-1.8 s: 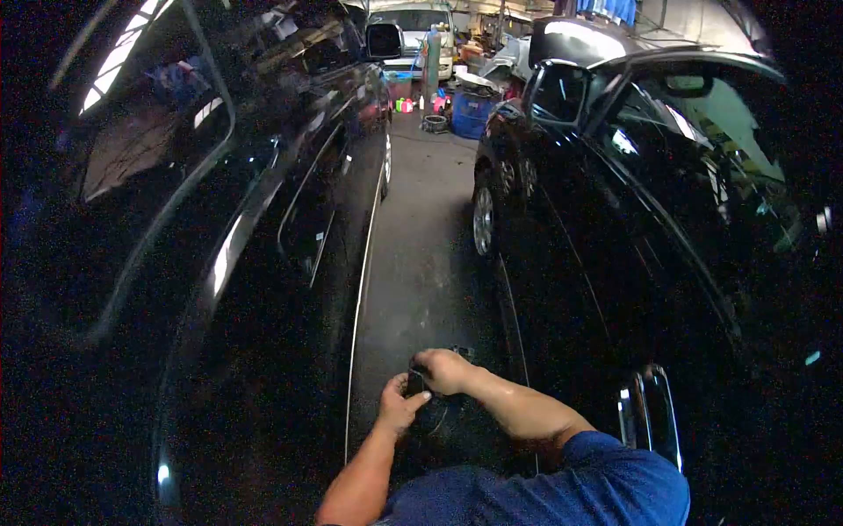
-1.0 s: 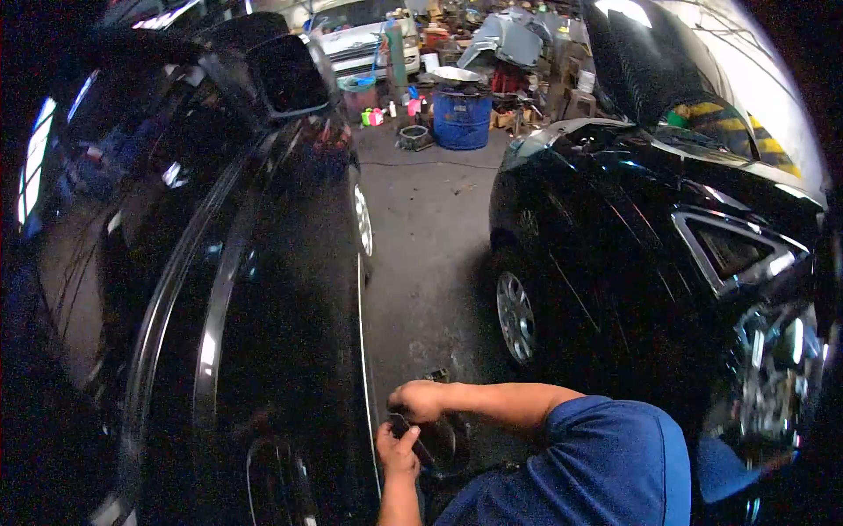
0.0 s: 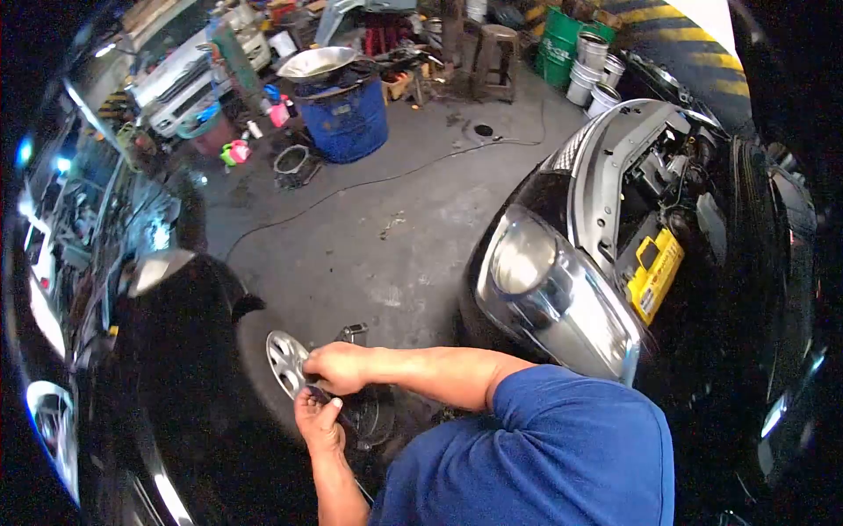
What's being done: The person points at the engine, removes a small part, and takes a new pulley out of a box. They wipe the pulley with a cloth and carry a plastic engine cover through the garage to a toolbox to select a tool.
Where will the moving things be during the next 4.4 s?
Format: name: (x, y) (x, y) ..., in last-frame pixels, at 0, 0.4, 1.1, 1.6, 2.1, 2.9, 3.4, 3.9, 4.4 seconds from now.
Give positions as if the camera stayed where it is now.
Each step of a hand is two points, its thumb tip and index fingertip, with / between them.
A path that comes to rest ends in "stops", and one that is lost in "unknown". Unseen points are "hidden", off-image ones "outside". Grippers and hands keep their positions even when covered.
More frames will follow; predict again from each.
black plastic engine cover: (361, 405) (298, 264) (263, 153) (231, 150) (168, 177) (125, 191) (126, 194) (131, 194) (136, 192)
left hand: (340, 401)/(317, 385) (294, 252)/(287, 238) (267, 147)/(264, 147) (232, 140)/(227, 146) (167, 169)/(164, 176) (125, 191)/(122, 201) (123, 197)/(121, 206) (127, 198)/(125, 210) (128, 196)/(127, 208)
right hand: (324, 389)/(320, 375) (288, 233)/(290, 231) (265, 136)/(260, 134) (228, 136)/(220, 137) (161, 163)/(154, 168) (123, 195)/(120, 197) (121, 201)/(118, 203) (127, 202)/(122, 206) (129, 203)/(127, 205)

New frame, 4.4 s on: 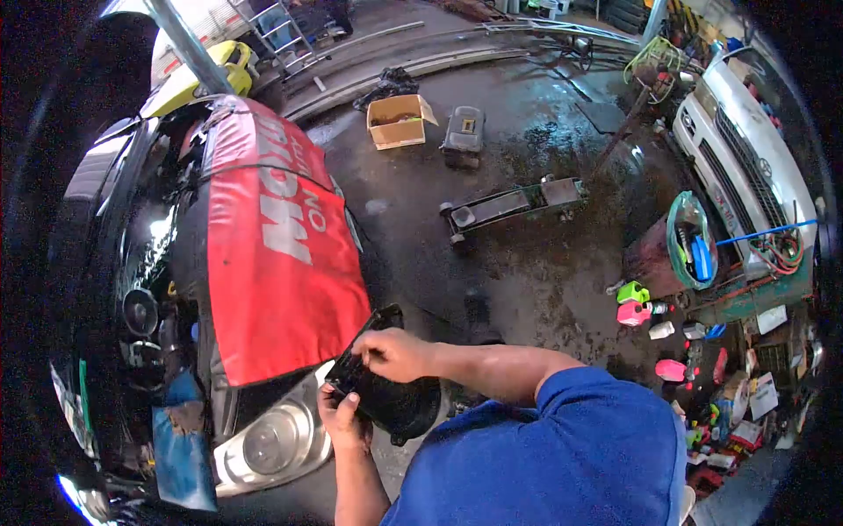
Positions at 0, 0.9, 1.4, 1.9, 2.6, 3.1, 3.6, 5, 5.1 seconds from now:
black plastic engine cover: (393, 389) (443, 122) (400, 108) (398, 122) (415, 119) (435, 118) (442, 118) (429, 110) (428, 110)
dark plastic toolbox with hinged lid: (462, 135) (462, 135) (467, 131) (471, 134) (481, 125) (479, 112) (486, 135) (464, 113) (464, 113)
left hand: (356, 397)/(338, 381) (417, 110)/(414, 119) (391, 106)/(384, 111) (387, 119)/(383, 124) (404, 116)/(404, 119) (420, 114)/(425, 119) (427, 111)/(430, 115) (415, 104)/(419, 106) (414, 105)/(418, 106)
right hand: (368, 361)/(364, 356) (468, 117)/(471, 125) (440, 118)/(440, 120) (452, 126)/(450, 129) (492, 120)/(492, 120) (484, 115)/(488, 113) (521, 141)/(523, 143) (464, 128)/(470, 132) (464, 128)/(469, 133)

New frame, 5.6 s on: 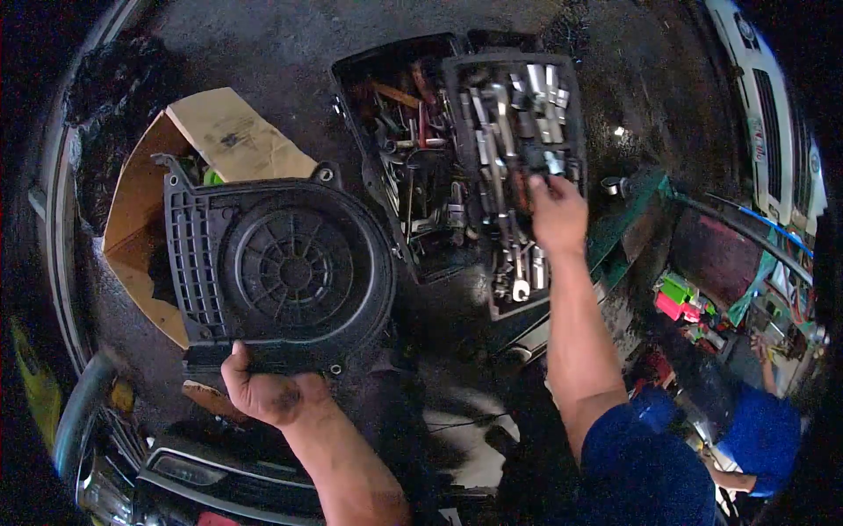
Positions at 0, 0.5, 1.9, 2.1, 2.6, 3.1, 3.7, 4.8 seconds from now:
black plastic engine cover: (279, 270) (264, 238) (278, 245) (272, 244) (330, 242) (347, 243) (306, 260) (445, 515)
dark plastic toolbox with hinged lid: (431, 155) (431, 155) (431, 155) (431, 155) (431, 155) (474, 147) (522, 144) (506, 156)
black tool tray with sockets and ratchets: (519, 178) (570, 206) (522, 166) (472, 147) (452, 125) (460, 141) stops
left hand: (231, 344)/(236, 316) (238, 311)/(235, 285) (256, 323)/(253, 293) (246, 322)/(239, 292) (280, 320)/(284, 296) (305, 326)/(304, 282) (279, 357)/(280, 320) outside/(365, 496)
right hand: (533, 180)/(544, 182) (579, 204)/(577, 212) (532, 156)/(545, 161) (479, 135)/(493, 140) (462, 138)/(476, 139) (575, 210)/(565, 223) (585, 249)/(589, 242) (592, 356)/(587, 344)

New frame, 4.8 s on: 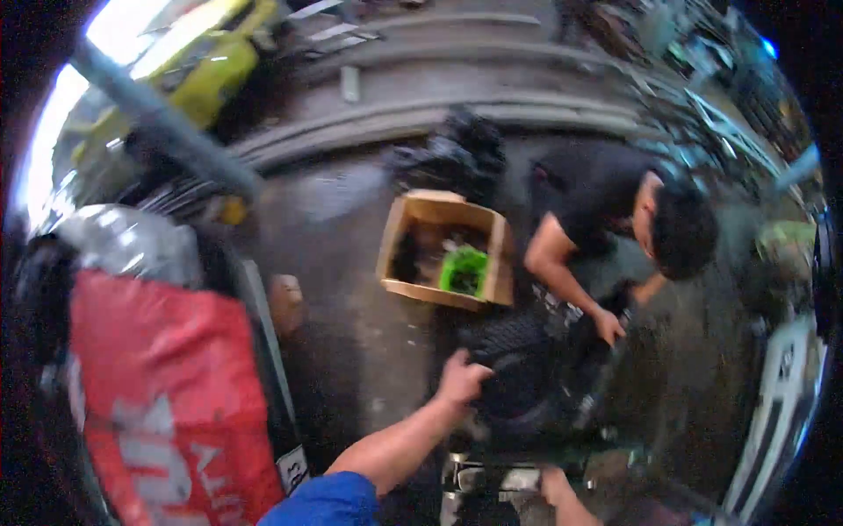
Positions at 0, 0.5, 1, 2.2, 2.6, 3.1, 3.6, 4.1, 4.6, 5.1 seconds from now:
black plastic engine cover: (511, 370) outside outside hidden hidden outside outside (140, 522) (117, 506) (95, 480)
left hand: (489, 372)/(484, 356) outside outside unknown
right hand: (536, 480)/(537, 471) (553, 513)/(552, 511) outside unknown

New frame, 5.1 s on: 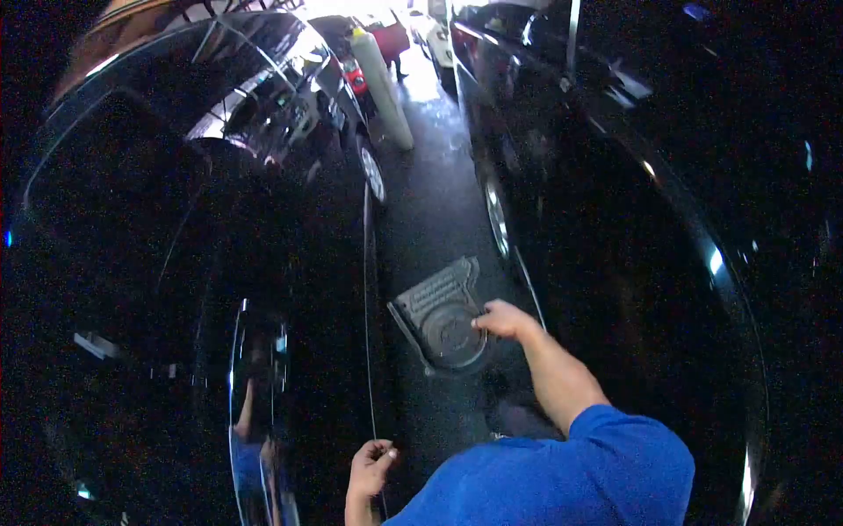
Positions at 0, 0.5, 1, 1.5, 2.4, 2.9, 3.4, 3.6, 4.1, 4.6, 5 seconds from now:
black plastic engine cover: (441, 321) (409, 167) (428, 132) (426, 97) (431, 72) (380, 76) (336, 95) (318, 100) (278, 118) (255, 133) (248, 138)
left hand: (398, 455)/(394, 448) (372, 218)/(378, 223) (379, 121)/(378, 123) (391, 90)/(390, 93) (401, 62)/(400, 64) (368, 70)/(366, 74) (335, 86)/(334, 90) (319, 89)/(319, 93) (266, 106)/(265, 107) (231, 92)/(230, 92) (217, 103)/(216, 104)
right hand: (478, 326)/(483, 320) (427, 166)/(430, 168) (439, 129)/(446, 132) (434, 96)/(439, 99) (435, 70)/(438, 71) (384, 73)/(386, 74) (340, 90)/(341, 92) (323, 96)/(324, 98) (282, 113)/(284, 115) (259, 129)/(261, 131) (252, 135)/(253, 136)

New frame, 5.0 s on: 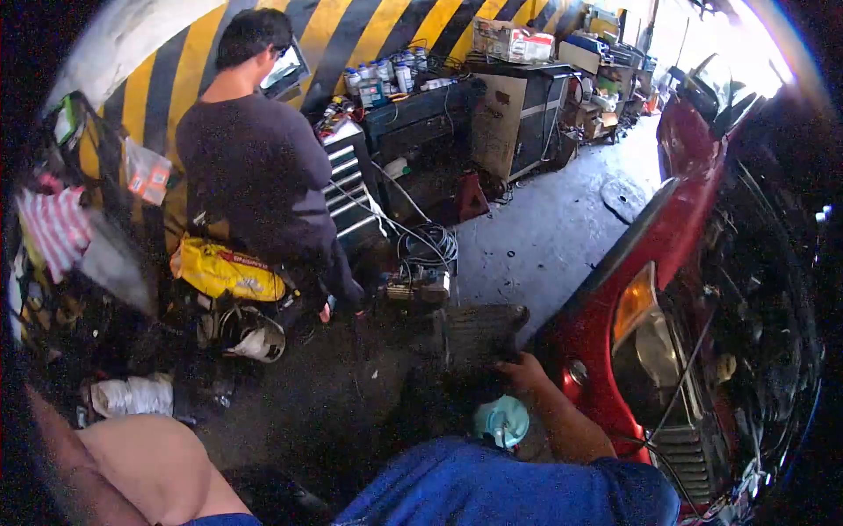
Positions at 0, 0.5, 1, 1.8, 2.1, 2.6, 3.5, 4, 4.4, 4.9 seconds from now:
black plastic engine cover: (479, 346) (491, 254) (532, 188) (585, 158) (601, 130) (632, 103) (651, 86) (664, 87) (676, 86) (689, 94)
right hand: (498, 366)/(499, 360) (502, 268)/(507, 272) (546, 196)/(550, 202) (595, 165)/(596, 171) (610, 134)/(612, 141) (636, 105)/(636, 109) (655, 89)/(654, 90) (668, 90)/(667, 90) (678, 92)/(677, 93) (691, 97)/(691, 99)

